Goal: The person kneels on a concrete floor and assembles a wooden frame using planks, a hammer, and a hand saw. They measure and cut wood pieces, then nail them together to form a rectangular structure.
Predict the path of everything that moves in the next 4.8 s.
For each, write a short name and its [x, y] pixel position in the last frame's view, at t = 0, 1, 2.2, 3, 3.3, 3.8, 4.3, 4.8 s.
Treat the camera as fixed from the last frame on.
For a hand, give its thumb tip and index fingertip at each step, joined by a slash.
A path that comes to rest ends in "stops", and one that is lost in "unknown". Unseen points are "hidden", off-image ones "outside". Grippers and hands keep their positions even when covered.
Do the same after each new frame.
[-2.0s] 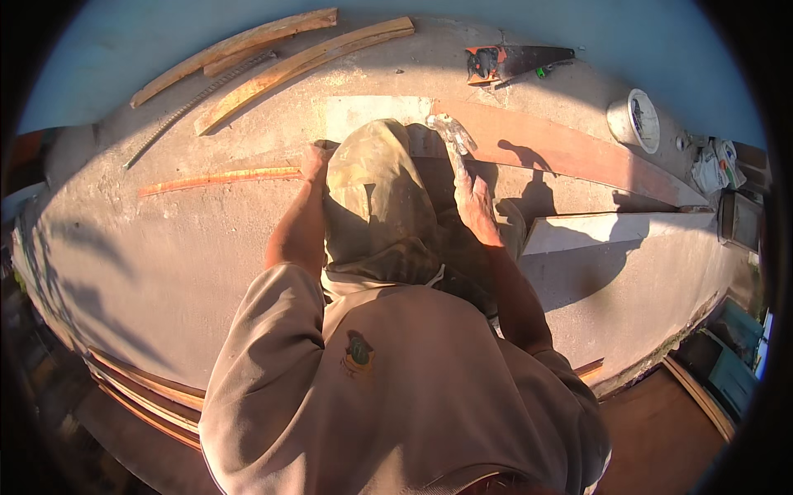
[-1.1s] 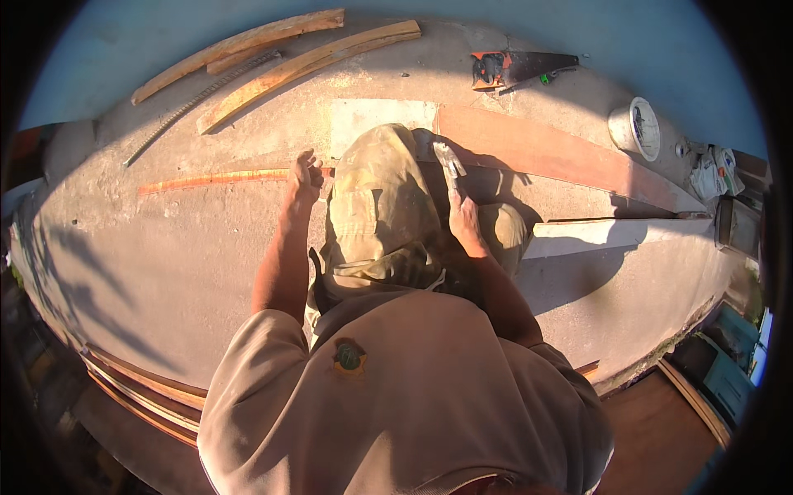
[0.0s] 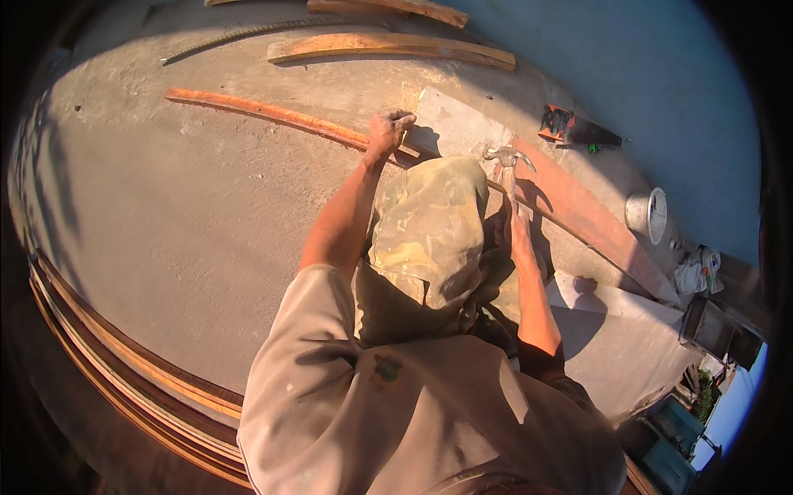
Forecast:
claw hammer: [509, 179] [480, 161] [472, 139] [503, 130] [489, 138] [440, 153] [526, 220] [565, 303]
orange wooden batten: [297, 120] [297, 120] [297, 120] [297, 120] [297, 120] [297, 120] [312, 117] [316, 109]
left hand: [413, 117]/[412, 119] [411, 135]/[411, 131] [417, 120]/[407, 126] [418, 120]/[405, 117] [406, 118]/[396, 115] [406, 120]/[394, 109] [380, 161]/[383, 141] [347, 119]/[352, 118]
right hand: [512, 201]/[510, 207] [475, 185]/[475, 197] [472, 162]/[460, 176] [497, 155]/[483, 172] [471, 165]/[466, 178] [447, 180]/[448, 184] [525, 238]/[517, 252] [540, 313]/[561, 305]

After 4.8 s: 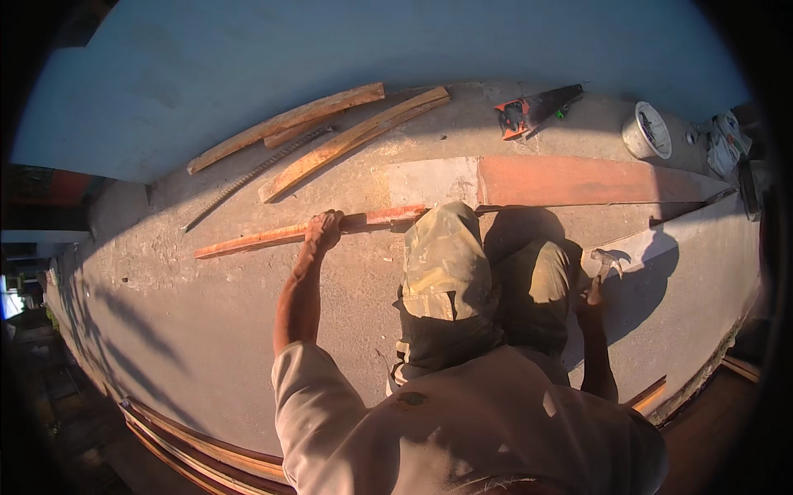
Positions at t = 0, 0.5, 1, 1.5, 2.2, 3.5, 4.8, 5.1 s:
claw hammer: [602, 271] [584, 323] [589, 324] stops
long whitish plywood panel: [675, 229] [675, 229] [675, 229] [672, 263] [651, 375] [598, 423] [605, 459] [605, 459]
orange wooden batten: [310, 230] [333, 145] [366, 152] [363, 164] stops
left hand: [338, 224]/[342, 220] [355, 146]/[365, 126] [382, 181]/[353, 164] [491, 191]/[479, 182] [575, 288]/[573, 269] [595, 426]/[602, 408] [606, 447]/[611, 436] [564, 209]/[550, 198]
right hand: [584, 294]/[600, 275] [571, 325]/[560, 334] [573, 319]/[582, 326] [593, 283]/[576, 291] [565, 433]/[544, 435] [555, 446]/[559, 446] [448, 464]/[453, 473] [477, 443]/[489, 452]

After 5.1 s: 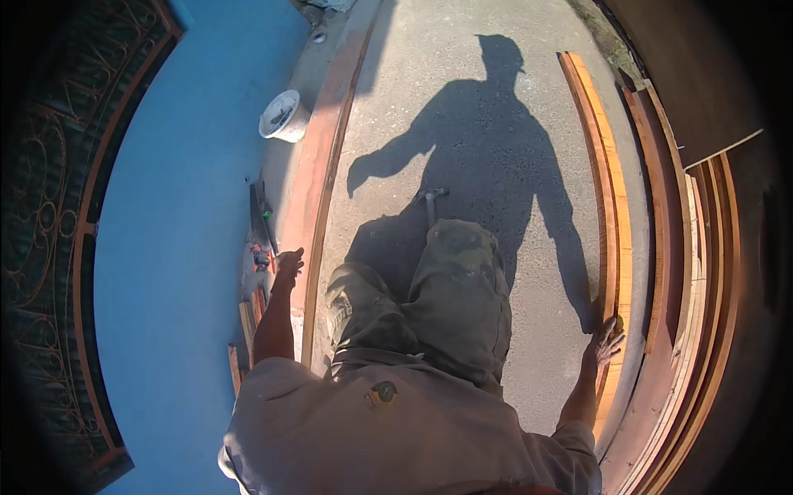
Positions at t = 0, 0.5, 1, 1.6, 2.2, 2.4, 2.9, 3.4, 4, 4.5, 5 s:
claw hammer: [431, 205] [431, 205] [434, 206] [437, 206] [421, 206] [399, 203] [395, 208] [395, 208] [395, 208] [433, 203] [451, 199]
long reddish plywood panel with edge battens: [315, 167] [315, 167] [315, 167] [321, 208] [327, 188] [333, 184] [317, 177] [340, 178] [340, 193] [326, 210] [325, 187]
left hand: [301, 248]/[298, 255] [342, 362]/[338, 375] [328, 372]/[336, 380] [301, 351]/[281, 349] [293, 307]/[293, 305] [300, 291]/[302, 296] [291, 299]/[286, 299] [312, 299]/[303, 299] [330, 307]/[322, 308] [330, 318]/[320, 312] [276, 362]/[268, 370]
right hand: [598, 333]/[615, 319] [632, 295]/[649, 283] [497, 240]/[498, 241] [455, 207]/[461, 193] [447, 238]/[455, 229] [417, 225]/[427, 216] [303, 245]/[298, 227] [330, 242]/[311, 229] [340, 246]/[331, 237] [449, 220]/[461, 202] [464, 218]/[471, 220]

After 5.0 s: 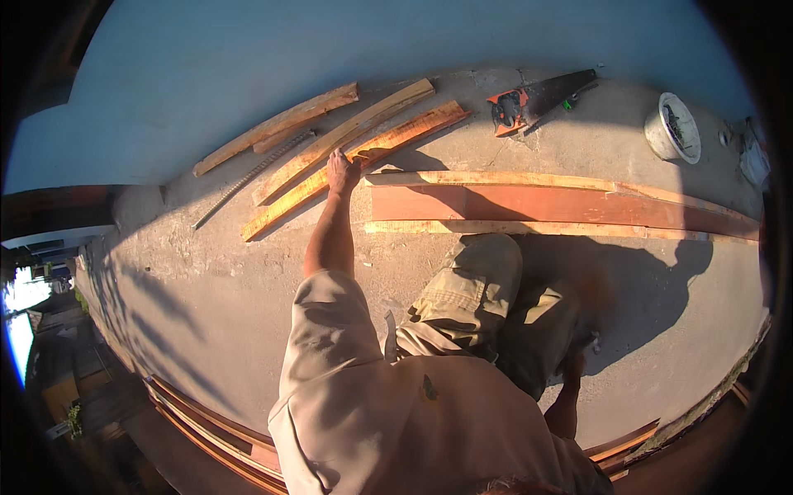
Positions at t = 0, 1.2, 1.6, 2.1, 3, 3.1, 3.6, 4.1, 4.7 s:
pale wooden batten: [337, 137] [489, 218] [607, 314] [607, 299] [618, 269] [619, 268] [637, 255] [495, 16] [417, 198]
left hand: [359, 159]/[340, 148] [535, 272]/[553, 261] [597, 336]/[608, 333] [604, 300]/[615, 293] [604, 222]/[619, 234] [605, 221]/[621, 232] [629, 198]/[646, 220] unknown
right hand: [571, 347]/[569, 349] [581, 330]/[607, 319] [577, 370]/[592, 372] [588, 360]/[602, 359] [590, 361]/[603, 362] [591, 362]/[604, 362] [604, 358]/[617, 360] [597, 328]/[611, 330] [585, 337]/[596, 339]

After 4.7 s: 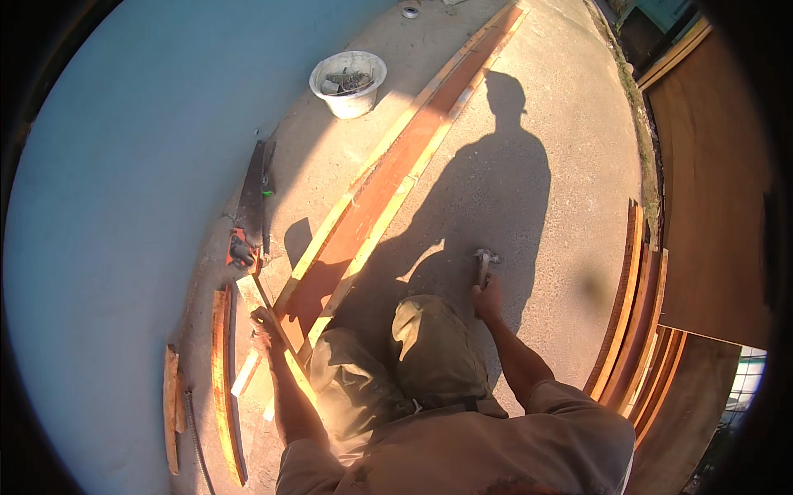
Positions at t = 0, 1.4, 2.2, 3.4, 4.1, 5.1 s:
claw hammer: [483, 270] hidden hidden [433, 209] stops
hand saw with orange handle: [250, 210] [232, 219] [288, 250] [308, 261] [308, 264] [322, 272]
pale wooden batten: [283, 353] [284, 356] [291, 346] [283, 335] stops
left hand: [250, 312]/[272, 325] [266, 313]/[277, 331] [294, 267]/[295, 283] [287, 263]/[285, 278] [291, 272]/[282, 284] [299, 286]/[284, 285]
right hand: [476, 288]/[489, 275] [247, 275]/[233, 262] [367, 242]/[359, 217] [371, 263]/[362, 251] [376, 271]/[364, 256] [394, 284]/[383, 273]

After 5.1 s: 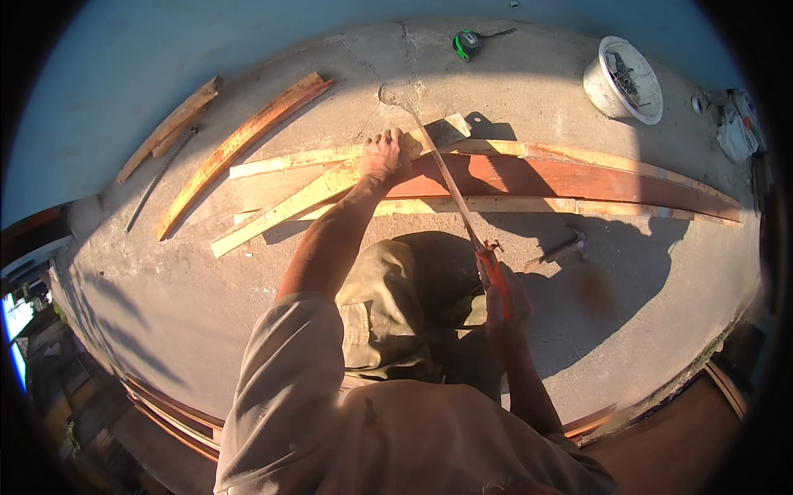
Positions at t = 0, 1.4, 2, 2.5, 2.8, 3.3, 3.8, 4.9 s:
hand saw with orange handle: [462, 208] [433, 139] [462, 210] [474, 226] [439, 132] [446, 163] [453, 188] [460, 195]
left hand: [404, 156]/[393, 138] [432, 165]/[400, 136] [407, 159]/[392, 142] [406, 153]/[390, 134] [424, 161]/[398, 144] [431, 163]/[397, 134] [406, 151]/[394, 134] [404, 154]/[396, 137]
right hand: [484, 280]/[489, 259] [457, 192]/[460, 187] [491, 274]/[490, 260] [491, 290]/[499, 267] [444, 195]/[454, 195] [465, 213]/[471, 214] [478, 251]/[479, 237] [488, 267]/[492, 253]

